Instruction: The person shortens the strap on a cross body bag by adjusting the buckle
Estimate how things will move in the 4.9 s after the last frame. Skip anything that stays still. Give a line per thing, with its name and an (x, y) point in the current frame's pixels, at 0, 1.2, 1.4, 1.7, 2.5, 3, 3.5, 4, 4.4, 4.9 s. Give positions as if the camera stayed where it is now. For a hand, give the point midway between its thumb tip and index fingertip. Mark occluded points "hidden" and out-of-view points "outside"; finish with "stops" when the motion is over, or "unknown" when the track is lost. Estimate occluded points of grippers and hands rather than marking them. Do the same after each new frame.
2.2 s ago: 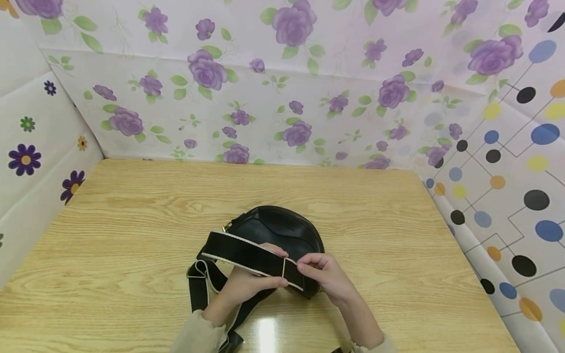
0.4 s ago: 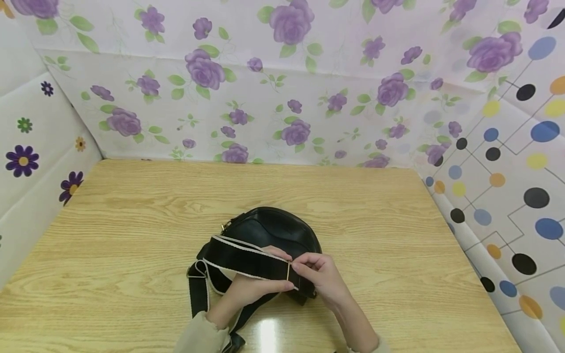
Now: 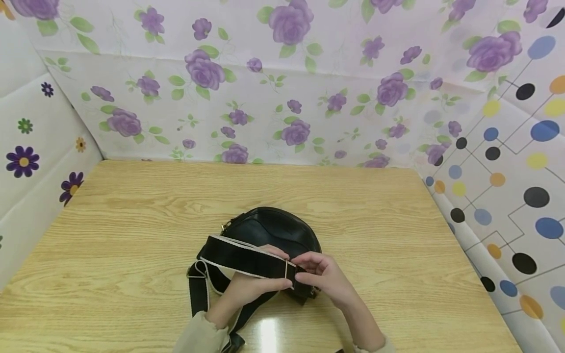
left hand: (287, 266) (287, 266) (287, 266) (287, 266) (284, 269) (285, 269) (290, 272) (292, 265) (285, 279) (268, 280)

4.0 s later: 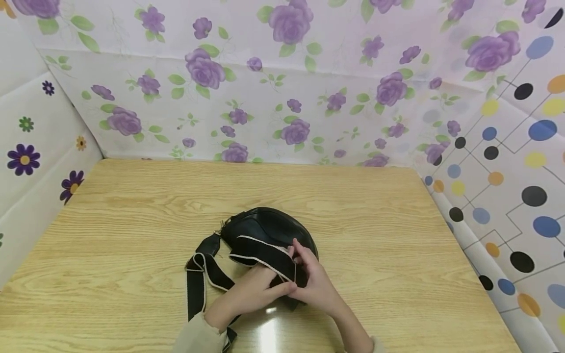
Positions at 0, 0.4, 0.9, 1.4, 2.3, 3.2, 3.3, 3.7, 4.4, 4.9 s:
left hand: (291, 263) (284, 277) (267, 278) (263, 271) (269, 284) (249, 286) (248, 287) (247, 288) (244, 290) (244, 292)
right hand: (285, 259) (285, 266) (300, 267) (304, 271) (304, 272) (305, 276) stops

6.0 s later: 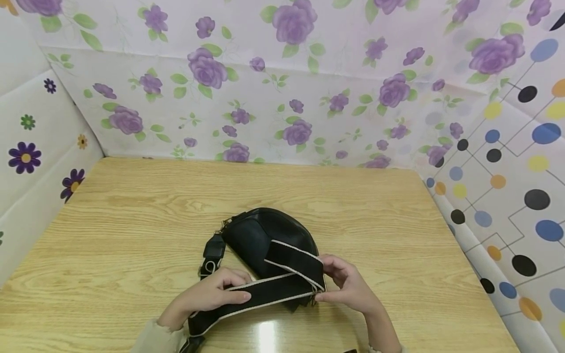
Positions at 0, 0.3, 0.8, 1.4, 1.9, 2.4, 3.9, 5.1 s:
left hand: (244, 296) (242, 292) (255, 284) (254, 292) (264, 288) (268, 285) (261, 284) (257, 284)

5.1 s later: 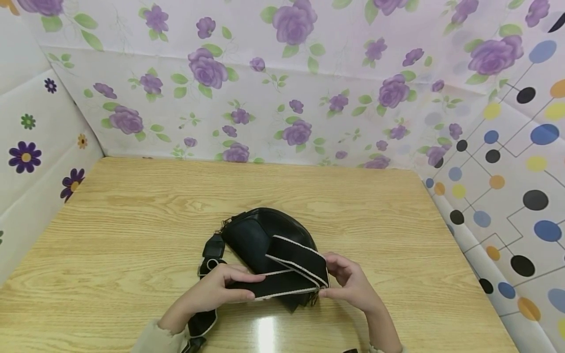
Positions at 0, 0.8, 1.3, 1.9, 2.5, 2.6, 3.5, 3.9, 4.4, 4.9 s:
left hand: (257, 283) (253, 282) (251, 283) (247, 283) (243, 281) (243, 280) (243, 286) (255, 281) (258, 290) (261, 286)

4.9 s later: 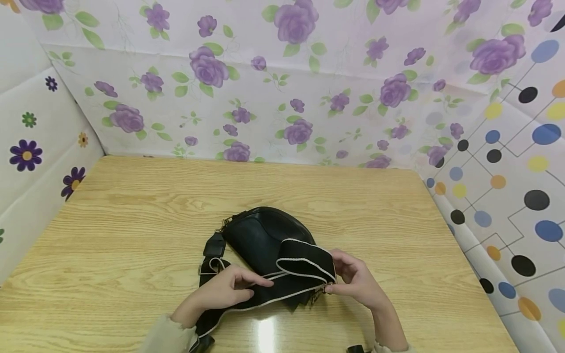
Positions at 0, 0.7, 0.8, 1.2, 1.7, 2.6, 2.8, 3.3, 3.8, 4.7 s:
left hand: (262, 285) (261, 280) (260, 279) (258, 280) (251, 278) (244, 279) (243, 279) (240, 279) (240, 276) (258, 277)

